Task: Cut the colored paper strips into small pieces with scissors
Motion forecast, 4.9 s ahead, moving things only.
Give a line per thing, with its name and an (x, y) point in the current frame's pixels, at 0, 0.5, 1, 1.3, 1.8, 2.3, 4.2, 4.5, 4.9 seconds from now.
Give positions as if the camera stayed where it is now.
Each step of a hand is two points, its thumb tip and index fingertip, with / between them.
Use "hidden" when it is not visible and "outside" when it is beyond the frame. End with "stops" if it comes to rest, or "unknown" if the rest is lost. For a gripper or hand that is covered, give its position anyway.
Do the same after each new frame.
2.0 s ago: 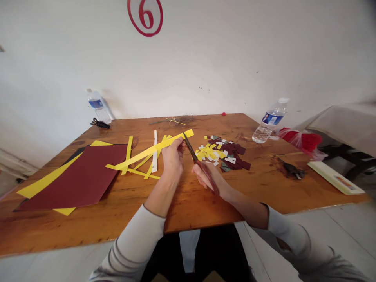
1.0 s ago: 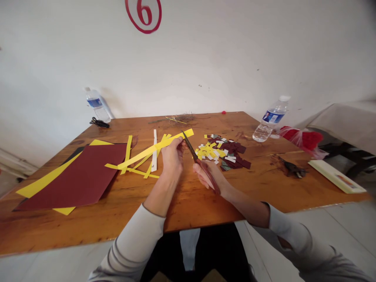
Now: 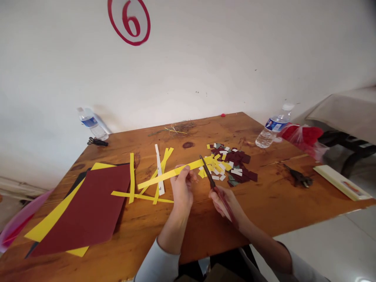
long yellow paper strip: (170, 174) (168, 173) (161, 178) (163, 182) (161, 193) (160, 201) (162, 201) (157, 202) (164, 208)
red-handled scissors: (214, 187) (216, 189) (211, 195) (208, 200) (210, 209) (211, 214) hidden hidden (216, 226)
left hand: (192, 165)/(187, 171) (191, 166)/(187, 171) (187, 164)/(182, 167) (191, 170)/(187, 174) (192, 179)/(187, 183) (196, 185)/(189, 188) (199, 186)/(191, 189) (199, 186)/(192, 189) (203, 196)/(195, 199)
right hand: (206, 191)/(214, 199) (206, 192)/(215, 200) (204, 208)/(206, 205) (199, 208)/(208, 214) (202, 219)/(208, 221) (205, 224)/(209, 227) unknown

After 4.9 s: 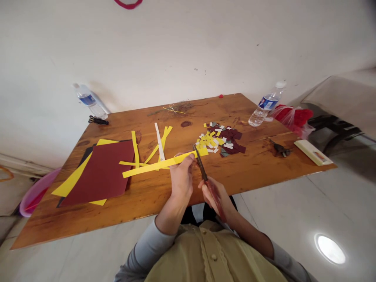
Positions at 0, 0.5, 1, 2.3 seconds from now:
long yellow paper strip: (166, 164) (171, 171) stops
red-handled scissors: (206, 180) (209, 188) (208, 187) (209, 185)
left hand: (196, 155)/(191, 159) (198, 163)/(194, 167) (199, 164)/(194, 166) (201, 167)/(196, 168)
right hand: (197, 185)/(203, 191) (203, 191)/(209, 203) (202, 190)/(207, 200) (203, 190)/(205, 199)

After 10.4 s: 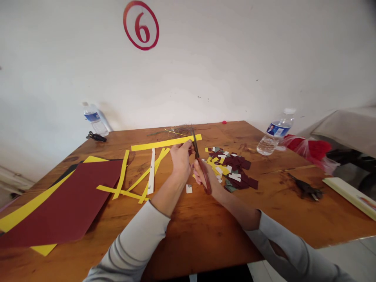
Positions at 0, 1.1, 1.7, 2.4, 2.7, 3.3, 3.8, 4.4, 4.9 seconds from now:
long yellow paper strip: (167, 143) (158, 143) stops
left hand: (193, 140)/(191, 146) (183, 136)/(180, 141) stops

